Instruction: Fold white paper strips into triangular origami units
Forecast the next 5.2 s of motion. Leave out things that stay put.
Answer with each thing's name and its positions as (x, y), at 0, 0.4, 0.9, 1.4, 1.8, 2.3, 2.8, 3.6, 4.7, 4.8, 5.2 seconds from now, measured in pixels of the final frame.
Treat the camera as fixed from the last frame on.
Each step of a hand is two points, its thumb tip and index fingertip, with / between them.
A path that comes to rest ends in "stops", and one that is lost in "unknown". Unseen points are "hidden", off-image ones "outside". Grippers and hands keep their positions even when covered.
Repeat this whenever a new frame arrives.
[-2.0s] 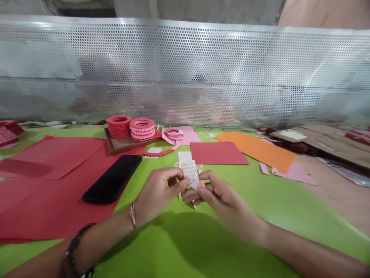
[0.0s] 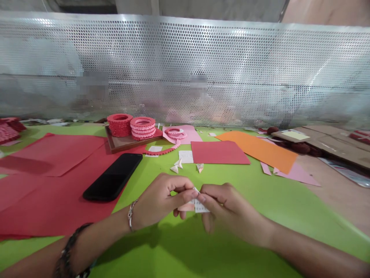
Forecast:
white printed paper slip with peach edge: (196, 203) (197, 204) (197, 197) (194, 192) (193, 187) (192, 188) (192, 189) (191, 184) (191, 183) (191, 185) (191, 191)
left hand: (200, 193)/(191, 209) (196, 192)/(188, 207) (196, 184)/(192, 197) (205, 202)/(201, 210) (200, 190)/(200, 210) (199, 192)/(195, 215) (199, 194)/(196, 215) (191, 179)/(191, 207) (195, 190)/(189, 214) (194, 192)/(189, 213) (198, 196)/(191, 225)
right hand: (196, 198)/(201, 218) (197, 197)/(202, 216) (198, 208)/(193, 192) (196, 191)/(202, 198) (205, 177)/(203, 191) (202, 187)/(200, 190) (199, 186)/(202, 195) (205, 205)/(198, 203) (204, 187)/(202, 188) (204, 190)/(204, 192) (209, 198)/(207, 203)

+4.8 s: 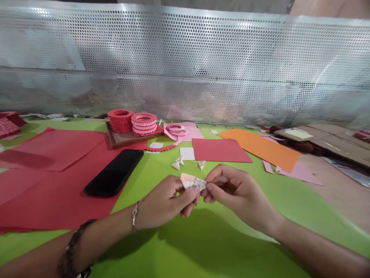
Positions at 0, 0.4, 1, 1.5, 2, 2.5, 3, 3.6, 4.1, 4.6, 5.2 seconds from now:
white printed paper slip with peach edge: (194, 182) (193, 188) (193, 191) (198, 218) (198, 184) (196, 190) (198, 195) (201, 195) (201, 198) (201, 197) (202, 194)
left hand: (197, 189)/(191, 210) (200, 193)/(193, 222) (196, 184)/(188, 217) (207, 225)/(197, 242) (200, 185)/(198, 201) (198, 185)/(185, 206) (201, 193)/(186, 216) (204, 192)/(195, 211) (206, 197)/(199, 217) (205, 195)/(200, 216) (207, 193)/(205, 215)
right hand: (207, 187)/(207, 189) (212, 195)/(210, 200) (219, 216)/(204, 218) (199, 223)/(191, 196) (204, 188)/(212, 190) (208, 204)/(205, 193) (207, 205)/(211, 199) (210, 217)/(206, 201) (210, 217)/(212, 213) (212, 208)/(212, 209) (212, 194)/(214, 195)

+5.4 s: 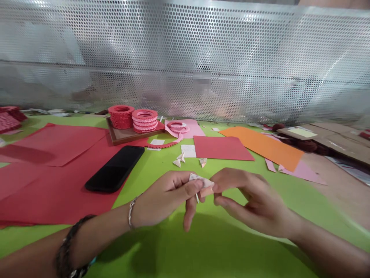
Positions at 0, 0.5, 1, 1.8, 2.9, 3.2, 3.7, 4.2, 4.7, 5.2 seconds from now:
white printed paper slip with peach edge: (202, 184) (204, 192) (205, 200) (199, 186) (199, 189) (201, 180) (201, 190) (199, 183) (203, 184) (203, 194)
left hand: (206, 182)/(201, 207) (210, 191)/(205, 215) (212, 204)/(213, 223) (207, 193)/(203, 209) (203, 192)/(198, 212) (203, 186)/(204, 200) (201, 193)/(200, 211) (211, 197)/(213, 206) (203, 187)/(202, 199) (205, 198)/(195, 213)
right hand: (218, 201)/(211, 194) (214, 207)/(209, 208) (212, 193)/(214, 201) (215, 193)/(211, 195) (208, 192)/(209, 196) (213, 182)/(214, 189) (206, 208)/(204, 211) (210, 200)/(203, 197) (208, 184)/(210, 190) (207, 195)/(211, 207)

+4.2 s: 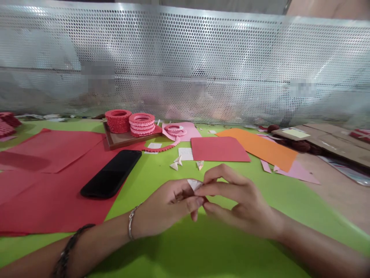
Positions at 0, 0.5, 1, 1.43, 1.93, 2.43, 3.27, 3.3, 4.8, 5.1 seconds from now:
white printed paper slip with peach edge: (195, 185) (200, 187) (200, 197) (194, 202) (178, 201) stops
white printed paper slip with peach edge: (186, 154) (186, 154) (186, 154) (186, 154) (186, 154) (182, 151) hidden hidden (172, 144) (184, 166)
left hand: (206, 200)/(208, 209) (199, 190)/(199, 202) (201, 201)/(191, 216) (192, 202)/(175, 215) (170, 170)/(175, 155) (164, 165)/(167, 153) (163, 164)/(165, 154) (162, 163)/(163, 153) (167, 149)/(165, 142) (178, 162)/(176, 169)
right hand: (205, 202)/(198, 199) (203, 186)/(205, 193) (202, 197)/(207, 210) (200, 188)/(202, 195) (189, 158)/(183, 150) (179, 148)/(178, 146) unknown

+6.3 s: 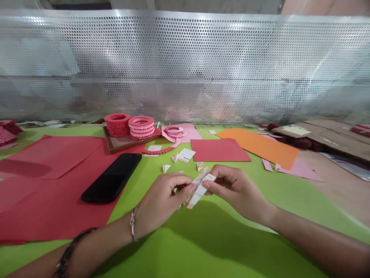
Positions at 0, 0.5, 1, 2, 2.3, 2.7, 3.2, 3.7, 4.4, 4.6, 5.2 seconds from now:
white printed paper slip with peach edge: (200, 188) (203, 195) (201, 197) (201, 194) (201, 191) (196, 182) (198, 186) (201, 193) (204, 198) (203, 198) (203, 191)
left hand: (196, 187)/(193, 203) (200, 196)/(198, 210) (198, 194)/(199, 203) (200, 191)/(196, 201) (199, 188)/(196, 198) (196, 180)/(190, 189) (200, 183)/(193, 190) (197, 183)/(195, 190) (201, 194)/(204, 204) (201, 192)/(204, 207) (196, 186)/(197, 200)
right hand: (203, 183)/(205, 189) (202, 186)/(208, 185) (201, 180)/(206, 191) (197, 186)/(199, 210) (195, 190)/(198, 216) (199, 198)/(208, 219) (204, 188)/(197, 189) (205, 188)/(207, 197) (205, 189)/(211, 200) (204, 190)/(211, 202) (203, 182)/(202, 193)

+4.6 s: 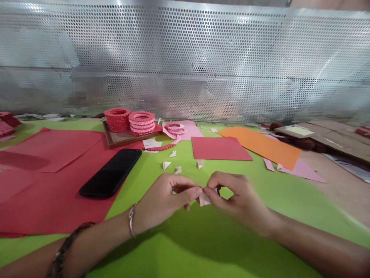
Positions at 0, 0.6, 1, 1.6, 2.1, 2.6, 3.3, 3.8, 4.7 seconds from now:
white printed paper slip with peach edge: (204, 197) (204, 189) (207, 192) (204, 203) (205, 203) (208, 197) (198, 196) (195, 190) (194, 186)
left hand: (202, 190)/(205, 206) (197, 184)/(198, 198) (196, 190)/(195, 204) (202, 198)/(193, 219) (206, 194)/(201, 219) (211, 201)/(211, 201) (203, 194)/(205, 193) (203, 194)/(199, 192) (201, 192)/(195, 195)
right hand: (205, 189)/(212, 201) (204, 180)/(203, 192) (206, 179)/(210, 198) (202, 190)/(209, 208) (206, 191)/(202, 201) (205, 195)/(200, 182) (212, 197)/(197, 193) (207, 198)/(200, 201) (203, 184)/(209, 188)

